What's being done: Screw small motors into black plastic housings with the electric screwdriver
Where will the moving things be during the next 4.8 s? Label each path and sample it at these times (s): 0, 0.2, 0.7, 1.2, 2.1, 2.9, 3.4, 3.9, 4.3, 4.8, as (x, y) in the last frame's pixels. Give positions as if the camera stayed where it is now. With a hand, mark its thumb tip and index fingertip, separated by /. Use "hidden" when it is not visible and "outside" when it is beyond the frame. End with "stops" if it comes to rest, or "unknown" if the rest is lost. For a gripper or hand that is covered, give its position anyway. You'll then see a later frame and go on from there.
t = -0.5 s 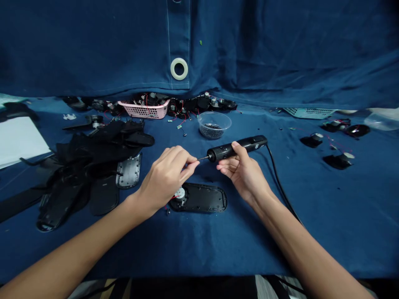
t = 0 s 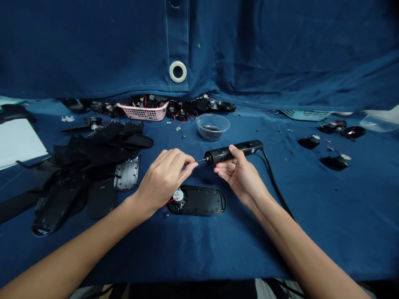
black corded electric screwdriver: (233, 152) (230, 153) (231, 151) (239, 147) (261, 137) (263, 136) (257, 139) (251, 145) (242, 152) (242, 152)
left hand: (194, 165)/(192, 166) (194, 165)/(194, 164) (187, 165)/(189, 160) (195, 160)/(197, 160) (213, 172)/(214, 173) (206, 138)/(208, 134) (205, 152)/(208, 150) (196, 144)/(198, 137) (183, 150)/(184, 154) (211, 128)/(216, 136)
right hand: (230, 147)/(220, 159) (228, 147)/(218, 159) (229, 147)/(221, 158) (233, 146)/(225, 157) (248, 141)/(239, 150) (249, 141)/(240, 150) (244, 143)/(236, 153) (239, 146)/(234, 155) (233, 157)/(232, 160) (221, 123)/(217, 121)

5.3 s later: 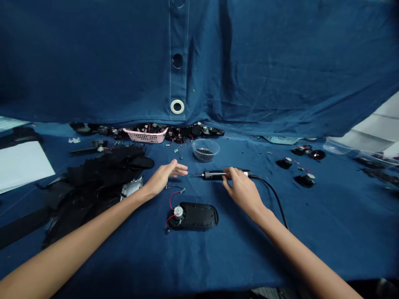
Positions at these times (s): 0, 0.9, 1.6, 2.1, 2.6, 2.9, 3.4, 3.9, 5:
black corded electric screwdriver: (226, 174) (226, 174) (226, 174) (226, 174) (226, 174) (236, 173) (246, 155) (241, 157) (226, 163)
black plastic housing with small wired motor: (193, 216) (193, 216) (193, 216) (193, 216) (193, 216) (193, 216) (193, 216) (210, 206) (204, 202)
left hand: (177, 158)/(188, 169) (185, 123)/(205, 129) (203, 175)/(203, 171) (188, 137)/(204, 145) (214, 188)/(217, 173) (218, 178)/(220, 173) (178, 231)/(182, 193) (201, 224)/(203, 195) (194, 217)/(195, 193)
right hand: (222, 178)/(223, 176) (216, 111)/(217, 116) (218, 164)/(217, 170) (211, 158)/(211, 138) (226, 173)/(223, 175) (225, 169)/(223, 173) (234, 150)/(234, 155) (228, 156)/(228, 155) (220, 162)/(222, 163)

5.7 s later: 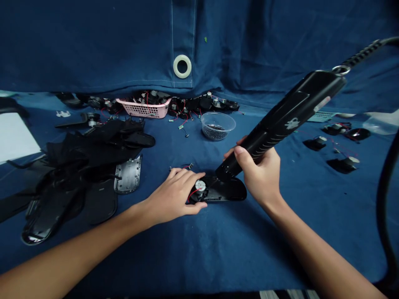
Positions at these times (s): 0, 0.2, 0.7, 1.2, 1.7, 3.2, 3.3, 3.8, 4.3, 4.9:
black corded electric screwdriver: hidden hidden hidden hidden hidden (234, 179) (234, 181) (238, 180) (242, 183) (247, 184)
black plastic housing with small wired motor: (218, 188) (217, 189) (215, 191) (213, 194) (217, 199) stops
left hand: (205, 204)/(205, 176) (205, 204)/(205, 176) (207, 209)/(205, 179) (183, 195)/(196, 173) (211, 209)/(208, 181) (207, 204)/(206, 179) (207, 204)/(206, 179) (207, 203)/(206, 178) (208, 204)/(203, 179) (208, 204)/(202, 179)
right hand: (236, 146)/(239, 145) (227, 150)/(232, 148) (205, 152)/(216, 135) (209, 141)/(212, 136) (218, 139)/(211, 133) (197, 145)/(209, 143) (196, 148)/(211, 145) (198, 141)/(212, 144) (201, 145)/(214, 146) (212, 145)/(219, 146)

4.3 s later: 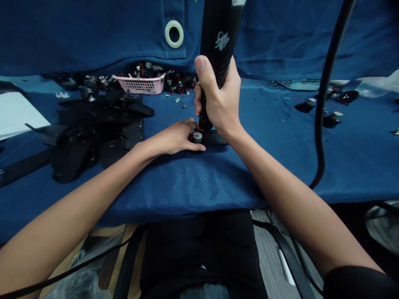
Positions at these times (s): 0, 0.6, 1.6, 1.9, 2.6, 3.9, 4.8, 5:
black corded electric screwdriver: (218, 55) (222, 57) (219, 58) (219, 58) (220, 54) (230, 49) (213, 64) (242, 23)
right hand: (192, 56)/(204, 73) (200, 56)/(208, 73) (194, 52)/(208, 68) (193, 53)/(208, 68) (195, 54)/(209, 72) (195, 114)/(201, 119) (191, 119)/(198, 128) (195, 99)/(202, 115)

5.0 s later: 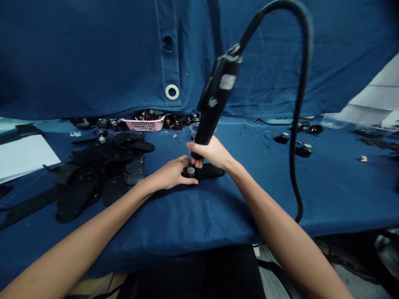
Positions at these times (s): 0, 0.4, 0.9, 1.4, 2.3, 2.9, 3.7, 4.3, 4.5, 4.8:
black corded electric screwdriver: (213, 105) (240, 114) (235, 139) (234, 143) (231, 146) stops
left hand: (200, 182)/(195, 169) (198, 182)/(198, 167) (198, 182)/(199, 167) (198, 182)/(199, 166) (198, 182)/(199, 166) (152, 144)/(166, 131) (168, 165)/(172, 161) (133, 140)/(131, 132) (131, 145)/(132, 142) (136, 148)/(137, 146)
right hand: (187, 146)/(192, 157) (210, 130)/(207, 141) (217, 141)/(214, 145) (218, 142)/(215, 146) (214, 146)/(214, 148) (214, 144)/(213, 147) (213, 140)/(211, 143) (225, 139)/(225, 145) stops

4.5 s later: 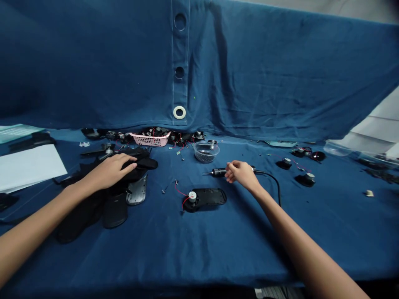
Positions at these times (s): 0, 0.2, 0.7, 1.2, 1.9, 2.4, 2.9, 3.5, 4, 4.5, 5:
black plastic housing with small wired motor: (204, 199) (204, 199) (204, 199) (204, 199) (204, 199) (204, 199) (203, 198) (198, 179) (202, 178) (202, 171) (228, 131)
flat black plastic housing shell: hidden (137, 151) (137, 151) (138, 151) (138, 150) (138, 142) (154, 155) (159, 171) stops
left hand: (136, 165)/(137, 160) (141, 168)/(141, 164) (145, 167)/(146, 161) (141, 161)/(136, 153) (142, 156)/(138, 150) (142, 147)/(137, 139) (156, 161)/(154, 151) (193, 181)/(185, 163) (193, 181)/(190, 173) (196, 177)/(191, 170) (180, 174)/(183, 170)
right hand: (225, 165)/(226, 170) (225, 164)/(225, 170) (225, 165)/(224, 172) (223, 168)/(223, 179) unknown

